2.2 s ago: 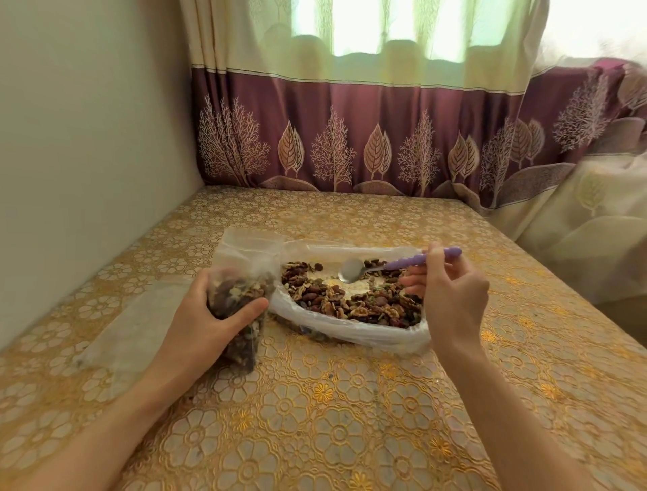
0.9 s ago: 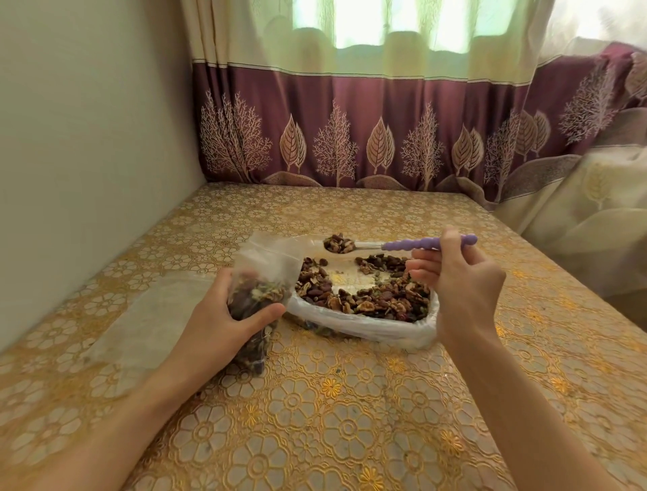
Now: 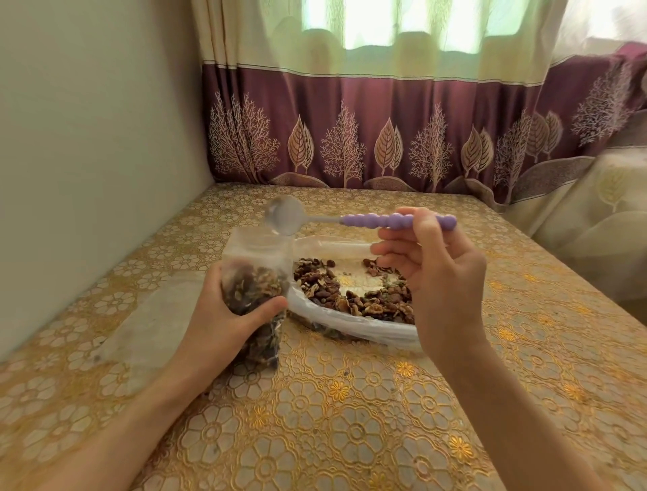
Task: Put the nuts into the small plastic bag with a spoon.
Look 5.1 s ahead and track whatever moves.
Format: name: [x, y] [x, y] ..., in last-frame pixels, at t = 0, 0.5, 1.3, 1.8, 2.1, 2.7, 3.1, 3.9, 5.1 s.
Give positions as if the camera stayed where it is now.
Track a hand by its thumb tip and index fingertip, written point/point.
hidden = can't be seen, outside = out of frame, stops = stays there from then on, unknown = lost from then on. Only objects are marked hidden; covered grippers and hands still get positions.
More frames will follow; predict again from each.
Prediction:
spoon with purple handle: [361, 220] [418, 260] [389, 282] [408, 247] [392, 237] [396, 224] [404, 269] [376, 276] [398, 233]
small zip bag of nuts: [256, 297] [245, 287] [272, 292] [296, 317] [296, 318] [281, 310] [269, 303] [272, 305] [276, 307]
left hand: [288, 308]/[259, 265] [283, 306]/[236, 252] [287, 329]/[281, 270] [310, 325]/[315, 295] [309, 327]/[314, 296] [299, 323]/[292, 273] [287, 310]/[271, 271] [286, 306]/[279, 270] [299, 309]/[286, 268]
right hand: [415, 213]/[389, 220] [458, 236]/[434, 254] [425, 255]/[398, 283] [459, 229]/[435, 247] [450, 211]/[424, 235] [453, 212]/[425, 224] [436, 238]/[419, 260] [412, 259]/[388, 276] [449, 221]/[428, 231]

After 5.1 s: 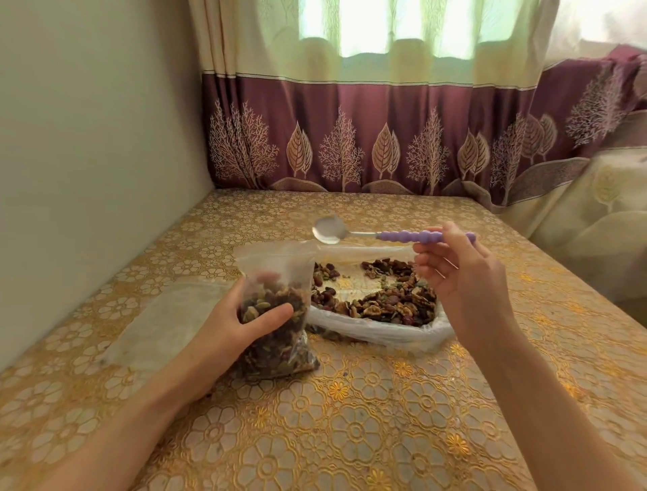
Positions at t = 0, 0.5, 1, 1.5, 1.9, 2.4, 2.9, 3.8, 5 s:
spoon with purple handle: [394, 236] [426, 266] [419, 283] [419, 262] [390, 240] [355, 239] [423, 263] [399, 287] [387, 235]
small zip bag of nuts: [276, 310] [274, 309] [275, 309] [287, 315] [292, 318] [287, 319] [273, 306] [271, 306] [288, 324]
left hand: [299, 312]/[285, 272] [285, 308]/[285, 275] [286, 309]/[288, 277] [300, 328]/[302, 285] [306, 334]/[310, 289] [303, 332]/[303, 277] [291, 317]/[284, 276] [282, 311]/[281, 274] [304, 329]/[301, 296]
right hand: [443, 223]/[423, 234] [470, 240]/[450, 255] [456, 247]/[439, 274] [469, 236]/[445, 256] [452, 207]/[423, 231] [414, 212]/[388, 225] [474, 230]/[449, 249] [439, 254]/[419, 278] [452, 208]/[422, 230]

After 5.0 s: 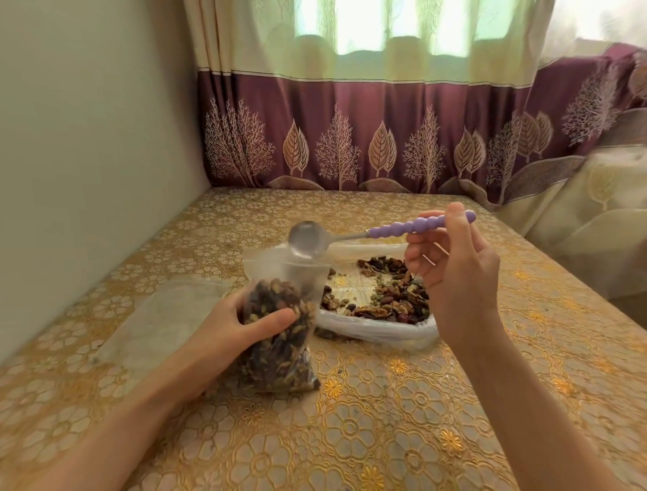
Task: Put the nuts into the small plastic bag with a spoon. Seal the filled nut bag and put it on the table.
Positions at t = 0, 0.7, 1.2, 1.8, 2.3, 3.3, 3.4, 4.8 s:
spoon with purple handle: [381, 232] [398, 274] [369, 282] [381, 247] [358, 244] [405, 275] stops
small zip bag of nuts: [281, 321] [259, 305] [261, 305] [275, 316] [276, 316] [286, 306] [285, 306] [331, 334]
left hand: [297, 326]/[295, 293] [271, 302]/[268, 277] [270, 303]/[268, 278] [297, 311]/[287, 290] [286, 315]/[290, 290] [303, 322]/[286, 283] [294, 326]/[287, 284] [344, 384]/[339, 308]
right hand: [445, 205]/[416, 227] [435, 236]/[413, 263] [402, 259]/[381, 281] [435, 230]/[409, 247] [416, 217]/[389, 239] [440, 271]/[415, 281] [439, 270]/[422, 275] [337, 360]/[339, 309]

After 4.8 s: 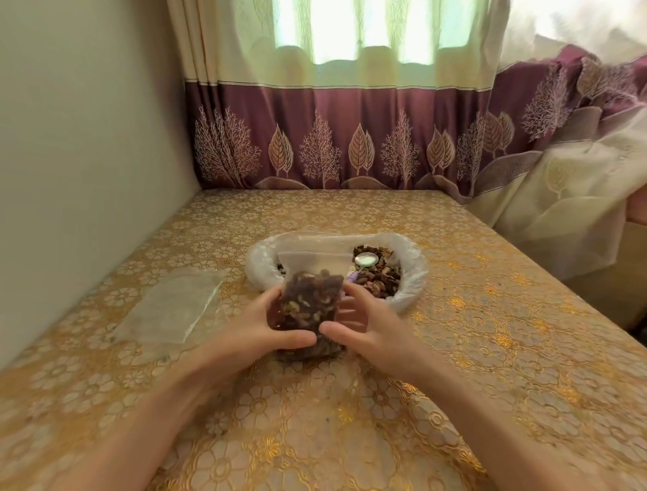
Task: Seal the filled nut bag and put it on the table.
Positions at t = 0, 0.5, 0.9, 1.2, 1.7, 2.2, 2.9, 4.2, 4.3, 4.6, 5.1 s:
small zip bag of nuts: [311, 304] [324, 312] [329, 309] [332, 301] [332, 302] [330, 301] [328, 307] stops
left hand: [322, 340]/[318, 284] [323, 317]/[325, 286] [327, 291]/[335, 267] [314, 269]/[324, 270] [293, 266]/[314, 264] [299, 266]/[309, 267] [305, 268]/[315, 271] [327, 274]/[332, 273] [326, 274]/[332, 272] [330, 274]/[334, 271] [309, 275]/[310, 275]
right hand: [317, 324]/[318, 284] [320, 312]/[318, 287] [335, 277]/[326, 266] [352, 264]/[338, 273] [363, 267]/[349, 266] [362, 266]/[351, 268] [350, 270]/[342, 275] [328, 272]/[327, 276] [327, 272]/[326, 276] [327, 270]/[326, 272] [347, 272]/[346, 273]

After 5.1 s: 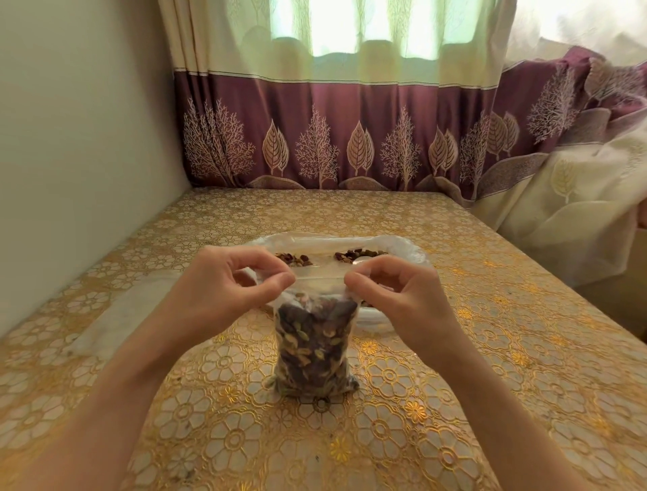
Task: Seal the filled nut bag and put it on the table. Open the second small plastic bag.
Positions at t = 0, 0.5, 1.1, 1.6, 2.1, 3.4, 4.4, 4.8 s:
small zip bag of nuts: [314, 332] [314, 328] [311, 293] [420, 232] [452, 258] [461, 269] stops
empty clear zip bag: [133, 314] [133, 314] [133, 314] [133, 314] [133, 314] [295, 270] [294, 297] [292, 298]
left hand: [297, 283]/[299, 283] [283, 272]/[261, 276] [305, 286]/[304, 281] [266, 273]/[261, 240] [225, 292]/[214, 275] [298, 292]/[306, 285] [330, 305]/[328, 318] [326, 310]/[323, 329]
right hand: [343, 279]/[342, 280] [357, 272]/[345, 275] [322, 292]/[338, 262] [395, 256]/[440, 220] [442, 263]/[474, 249] [348, 276]/[341, 297] [317, 322]/[326, 331] [320, 324]/[317, 324]

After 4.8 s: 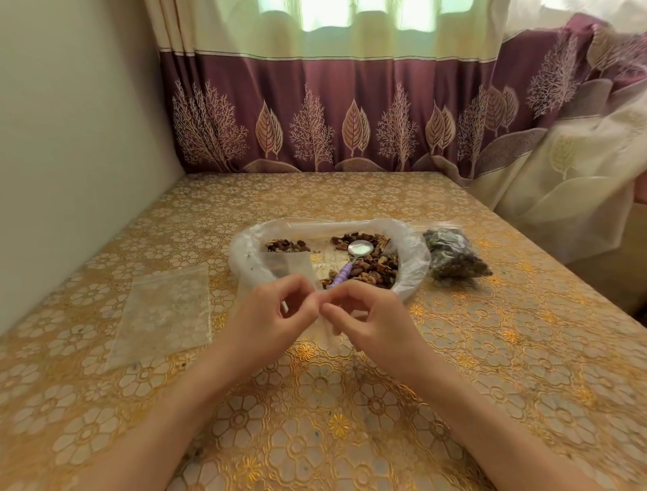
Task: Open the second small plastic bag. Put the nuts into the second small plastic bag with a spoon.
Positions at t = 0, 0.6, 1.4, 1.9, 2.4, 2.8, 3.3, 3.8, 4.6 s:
spoon with purple handle: [348, 268] [348, 268] [348, 268] [348, 268] [348, 268] [348, 268] [348, 268] [348, 268] [390, 232]
empty clear zip bag: [288, 286] [287, 279] [322, 259] [321, 269] [316, 264] [314, 282] [313, 292] [278, 253] [261, 252]
left hand: [323, 296]/[320, 314] [326, 286]/[326, 311] [296, 246]/[279, 246] [276, 257]/[282, 258] [253, 237]/[261, 252] [309, 273]/[274, 208] [339, 325]/[322, 260] [306, 277]/[274, 227] [288, 266]/[257, 235]
right hand: [317, 309]/[315, 309] [322, 291]/[322, 305] [384, 262]/[380, 268] [369, 272]/[377, 274] [373, 259]/[360, 262] [353, 281]/[349, 273] [331, 296]/[333, 261] [327, 305]/[323, 272] [420, 217]/[416, 224]

